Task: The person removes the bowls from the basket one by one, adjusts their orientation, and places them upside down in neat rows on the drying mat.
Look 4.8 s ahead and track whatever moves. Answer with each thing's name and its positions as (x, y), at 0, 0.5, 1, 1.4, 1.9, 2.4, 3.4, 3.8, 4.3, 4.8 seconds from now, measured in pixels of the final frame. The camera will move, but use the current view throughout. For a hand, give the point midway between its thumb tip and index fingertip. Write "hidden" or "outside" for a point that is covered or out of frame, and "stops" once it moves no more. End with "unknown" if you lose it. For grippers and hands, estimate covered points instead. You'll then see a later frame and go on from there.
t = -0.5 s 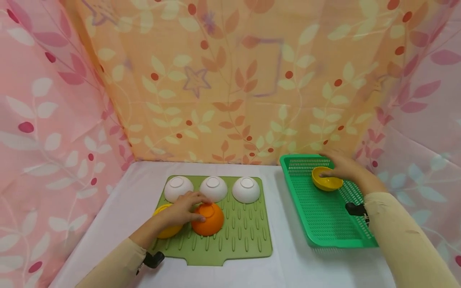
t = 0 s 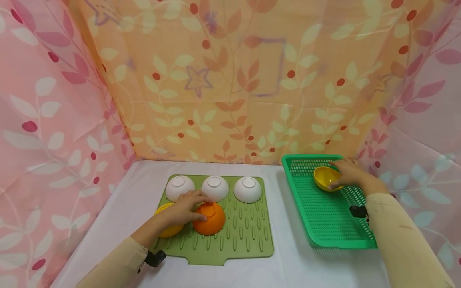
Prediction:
yellow plastic bowl: (328, 178) (327, 178) (325, 178) (324, 166) (318, 160) (297, 172) (255, 216) (253, 218) (253, 217) (248, 218)
left hand: (209, 213) (209, 213) (209, 214) (210, 214) (209, 213) (208, 213) (208, 211) (207, 211) (216, 208) (231, 220)
right hand: (329, 176) (329, 179) (326, 179) (325, 167) (318, 160) (296, 173) (253, 217) (251, 220) (250, 220) (247, 221)

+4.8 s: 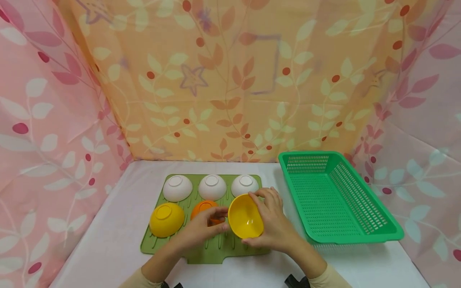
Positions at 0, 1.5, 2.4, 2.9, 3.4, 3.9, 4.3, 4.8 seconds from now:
yellow plastic bowl: (246, 217) (235, 210) (240, 214) (240, 212) (240, 213) (240, 214) (246, 214) (248, 214)
left hand: (229, 219) (225, 218) (229, 223) (227, 214) (228, 215) (230, 216) (235, 216) (240, 215)
right hand: (244, 220) (248, 207) (244, 212) (246, 210) (245, 211) (248, 215) (252, 216) (255, 216)

